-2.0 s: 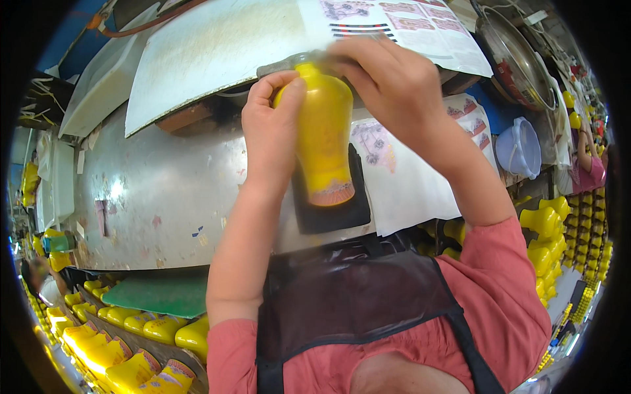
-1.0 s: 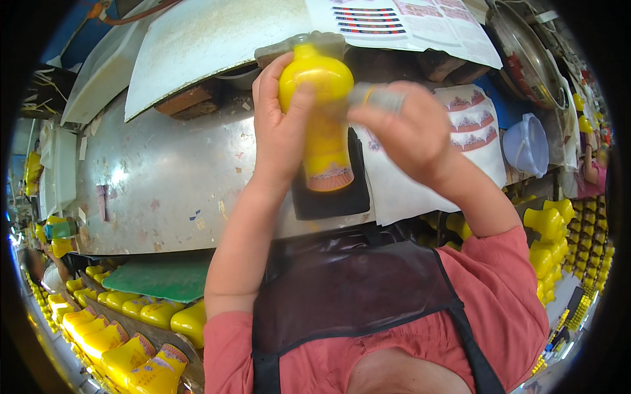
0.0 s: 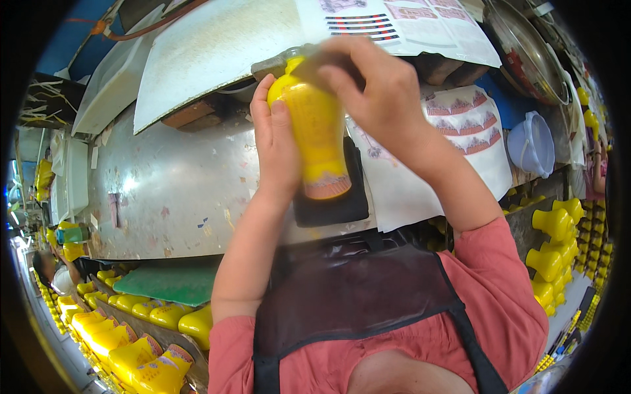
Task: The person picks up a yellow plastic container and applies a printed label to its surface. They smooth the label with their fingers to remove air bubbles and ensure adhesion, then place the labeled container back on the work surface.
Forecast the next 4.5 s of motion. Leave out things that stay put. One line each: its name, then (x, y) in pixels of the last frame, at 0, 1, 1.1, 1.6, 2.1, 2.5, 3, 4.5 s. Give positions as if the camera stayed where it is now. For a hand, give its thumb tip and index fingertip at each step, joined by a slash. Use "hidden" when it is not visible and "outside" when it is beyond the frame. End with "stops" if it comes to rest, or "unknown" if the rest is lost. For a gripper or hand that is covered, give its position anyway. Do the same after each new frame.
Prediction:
brown scraper with grey wrap: (320, 71) (315, 69) (314, 67) (321, 67) (342, 78) (331, 172) (340, 156) (358, 128)
left hand: (282, 101)/(275, 79) (317, 107)/(267, 68) (311, 96)/(275, 64) (281, 87)/(285, 73) (271, 89)/(284, 72) (281, 86)/(281, 72) (257, 87)/(280, 70) (221, 76)/(290, 54)
right hand: (328, 68)/(325, 47) (315, 54)/(309, 44) (313, 53)/(308, 42) (318, 53)/(313, 41) (348, 72)/(349, 51) (337, 180)/(337, 179) (342, 160)/(346, 152) (362, 132)/(362, 117)

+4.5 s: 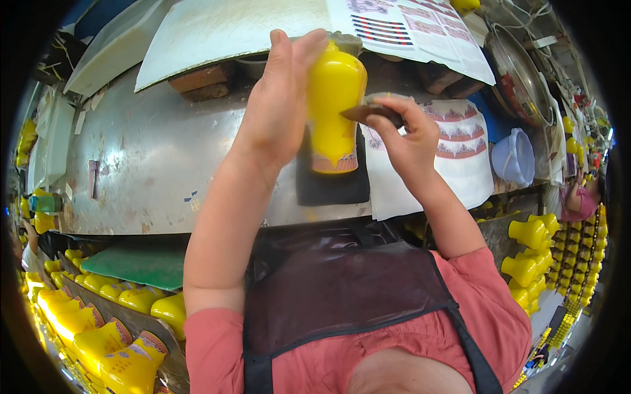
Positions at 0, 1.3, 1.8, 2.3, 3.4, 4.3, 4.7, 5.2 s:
brown scraper with grey wrap: (371, 114) (371, 165) (370, 167) (373, 169) (390, 161) (380, 164) (378, 165) (377, 160)
left hand: (268, 33)/(324, 36) (294, 73)/(295, 54) (294, 71)/(294, 55) (295, 71)/(293, 56) (267, 72)/(306, 66) (270, 72)/(309, 70) (268, 75)/(307, 71) (267, 71)/(311, 68)
right hand: (374, 118)/(377, 104) (352, 126)/(358, 86) (353, 128)/(358, 89) (361, 128)/(361, 84) (376, 119)/(357, 77) (371, 119)/(357, 76) (370, 126)/(355, 81) (370, 117)/(368, 72)

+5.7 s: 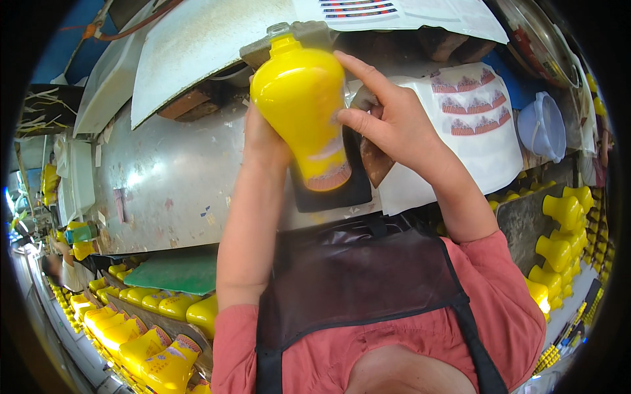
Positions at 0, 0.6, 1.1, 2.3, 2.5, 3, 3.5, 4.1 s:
brown scraper with grey wrap: (375, 156) (364, 152) (367, 156) (373, 157) (370, 160) (368, 162) (366, 164) (370, 142)
left hand: (255, 73)/(295, 62) (245, 84)/(283, 70) (278, 94)/(276, 71) (272, 95)/(258, 76) (278, 93)/(265, 72) (299, 117)/(255, 89) (322, 126)/(261, 96) (332, 127)/(265, 88)
right hand: (345, 115)/(339, 56) (334, 109)/(320, 54) (335, 116)/(342, 59) (346, 121)/(344, 56) (341, 120)/(341, 52) (336, 126)/(341, 59) (331, 131)/(341, 60) (329, 102)/(332, 50)

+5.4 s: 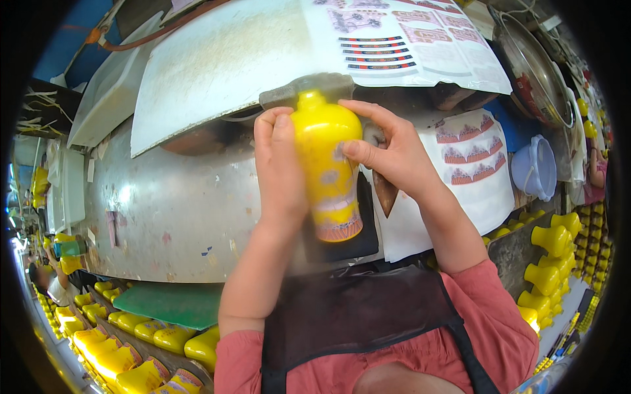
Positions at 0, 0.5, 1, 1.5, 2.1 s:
brown scraper with grey wrap: (385, 187) (382, 203) (383, 203) (380, 207) (373, 204)
left hand: (279, 120)/(293, 113) (215, 147)/(269, 120) (238, 150)/(269, 127) (317, 150)/(275, 111) (290, 130)/(297, 112)
right hand: (345, 148)/(344, 106) (361, 151)/(361, 120) (360, 160)/(370, 112) (352, 169)/(360, 108) (340, 176)/(350, 104)

